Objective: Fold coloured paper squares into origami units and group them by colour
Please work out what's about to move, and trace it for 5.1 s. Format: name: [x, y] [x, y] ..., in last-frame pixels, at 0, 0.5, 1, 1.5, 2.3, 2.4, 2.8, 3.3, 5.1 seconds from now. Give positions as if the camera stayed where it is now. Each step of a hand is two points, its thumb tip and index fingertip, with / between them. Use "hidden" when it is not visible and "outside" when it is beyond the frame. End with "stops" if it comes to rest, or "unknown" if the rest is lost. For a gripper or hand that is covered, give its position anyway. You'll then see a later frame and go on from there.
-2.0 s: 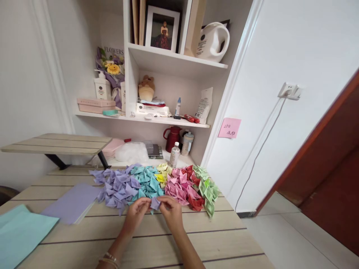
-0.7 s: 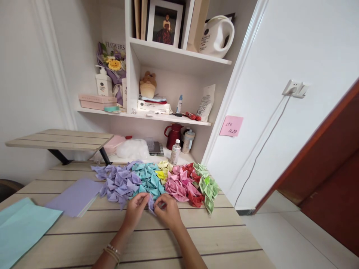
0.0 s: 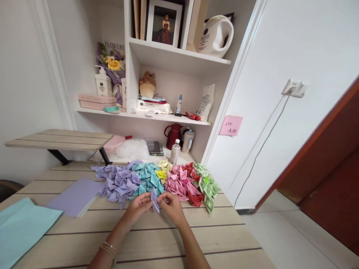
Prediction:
purple origami unit: [154, 200] [154, 197] [154, 200] [156, 204] [149, 201] [150, 200] [149, 198] [150, 193] hidden
light blue paper square: [24, 227] [24, 227] [24, 227] [24, 227] [24, 227] [24, 227] [24, 227] [24, 227] [145, 196]
left hand: [153, 203]/[154, 195] [152, 200]/[153, 188] [155, 205]/[156, 191] [156, 209]/[157, 194] [153, 202]/[149, 201] [152, 203]/[150, 199] [149, 197]/[148, 193] [147, 196]/[148, 185] unknown
right hand: [159, 201]/[158, 201] [158, 202]/[158, 201] [158, 204]/[159, 202] [156, 203]/[160, 198] [154, 207]/[156, 201] [155, 204]/[157, 203] [159, 200]/[158, 197] [161, 199]/[158, 198] [163, 194]/[158, 191]

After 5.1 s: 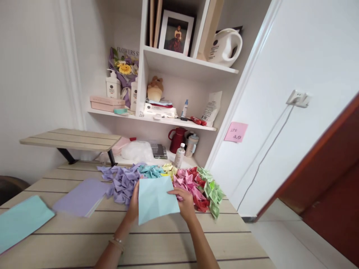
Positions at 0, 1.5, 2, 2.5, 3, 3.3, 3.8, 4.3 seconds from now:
light blue paper square: [156, 198] [158, 191] [156, 190] [159, 190] [164, 194] [163, 192] [163, 199] [163, 201]
right hand: [172, 197]/[168, 193] [164, 207]/[164, 193] [166, 204]/[166, 202] [167, 200]/[168, 199] [168, 206]/[166, 200] [169, 199]/[168, 192] [166, 203]/[168, 208] [169, 200]/[167, 197]

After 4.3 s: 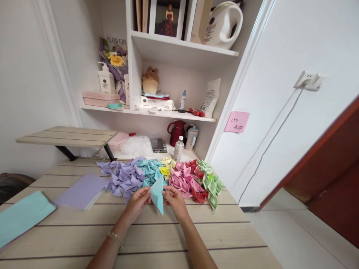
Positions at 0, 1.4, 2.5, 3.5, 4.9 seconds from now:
light blue paper square: [158, 194] [161, 204] [157, 203] [159, 198] [156, 194]
right hand: [163, 193]/[162, 190] [163, 199]/[164, 190] [161, 202]/[161, 198] [165, 198]/[165, 192] [162, 200]/[160, 195]

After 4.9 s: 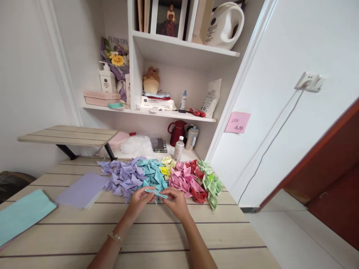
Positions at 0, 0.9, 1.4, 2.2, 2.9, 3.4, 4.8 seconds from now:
left hand: [154, 194]/[155, 190] [156, 195]/[154, 188] [156, 195]/[156, 193] [159, 197]/[159, 203] [155, 194]/[156, 198] [156, 196]/[157, 201] [156, 198]/[155, 195]
right hand: [162, 199]/[160, 195] [160, 197]/[159, 188] [161, 196]/[159, 192] [165, 190]/[162, 190] [165, 193]/[162, 190] [162, 198]/[160, 192] [164, 193]/[162, 193]

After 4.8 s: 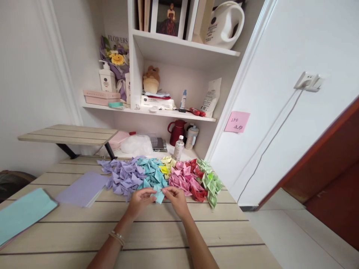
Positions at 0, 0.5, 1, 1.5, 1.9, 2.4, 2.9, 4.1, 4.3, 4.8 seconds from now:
light blue paper square: [159, 197] [161, 198] [160, 192] [159, 186] [157, 191] [158, 190] [158, 194] [157, 195] [157, 198] [156, 199]
right hand: [164, 192]/[162, 192] [163, 191]/[163, 187] [165, 189]/[166, 183] [163, 190]/[162, 192] [162, 194]/[162, 193] [164, 190]/[165, 188] [163, 193]/[161, 188] [163, 196]/[158, 194] [160, 197]/[158, 192] [160, 196]/[158, 197]

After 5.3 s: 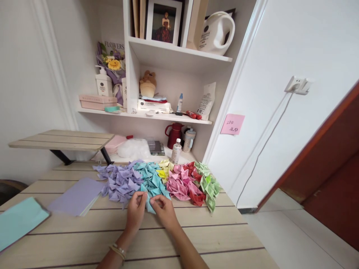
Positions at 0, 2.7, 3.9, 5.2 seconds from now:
light blue paper square: [20, 222] outside [149, 194] [149, 181]
right hand: [151, 204]/[150, 203] outside [163, 202]/[163, 195] [159, 196]/[158, 188]

